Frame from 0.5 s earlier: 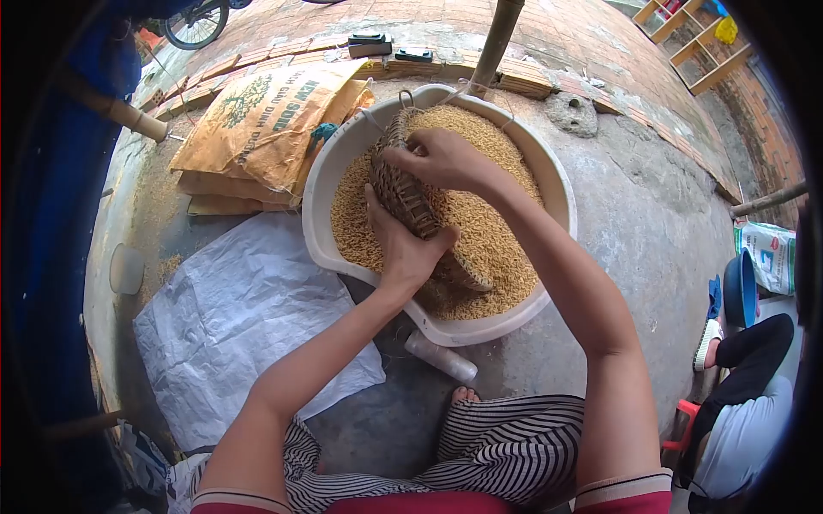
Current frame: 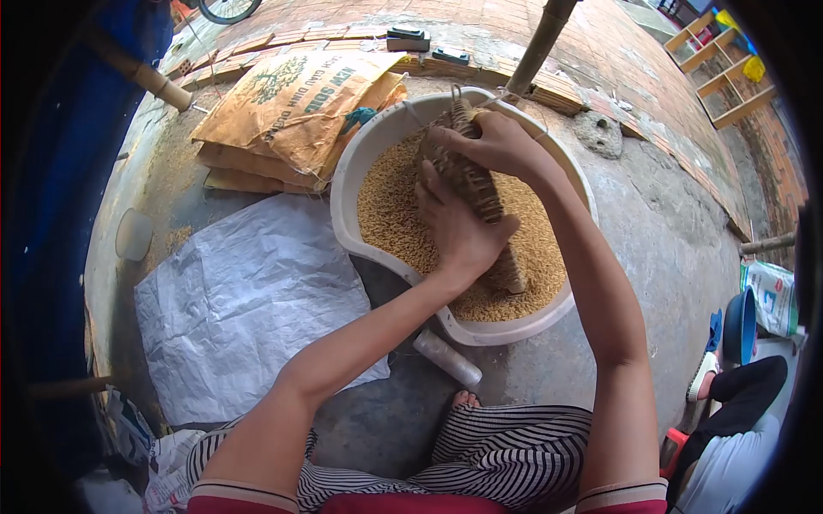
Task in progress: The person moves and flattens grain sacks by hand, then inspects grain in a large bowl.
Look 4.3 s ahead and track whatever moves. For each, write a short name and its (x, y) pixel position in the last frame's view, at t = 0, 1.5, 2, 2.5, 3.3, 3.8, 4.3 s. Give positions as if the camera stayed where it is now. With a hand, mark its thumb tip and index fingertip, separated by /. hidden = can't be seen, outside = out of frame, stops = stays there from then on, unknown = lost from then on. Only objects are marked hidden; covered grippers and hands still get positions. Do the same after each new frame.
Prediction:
woven bamboo basket: (471, 193) (456, 204) (430, 179) (412, 144) (394, 115) (381, 90) (407, 100)
left hand: (507, 220)/(423, 169) (419, 194)/(428, 216) (369, 144)/(391, 171) (357, 89)/(369, 115) (341, 60)/(361, 78) (341, 27)/(366, 37) (363, 32)/(386, 48)
right hand: (438, 134)/(475, 147) (436, 141)/(441, 150) (439, 85)/(435, 101) (452, 36)/(440, 54) (467, 19)/(446, 39) outside/(441, 2) outside/(467, 12)

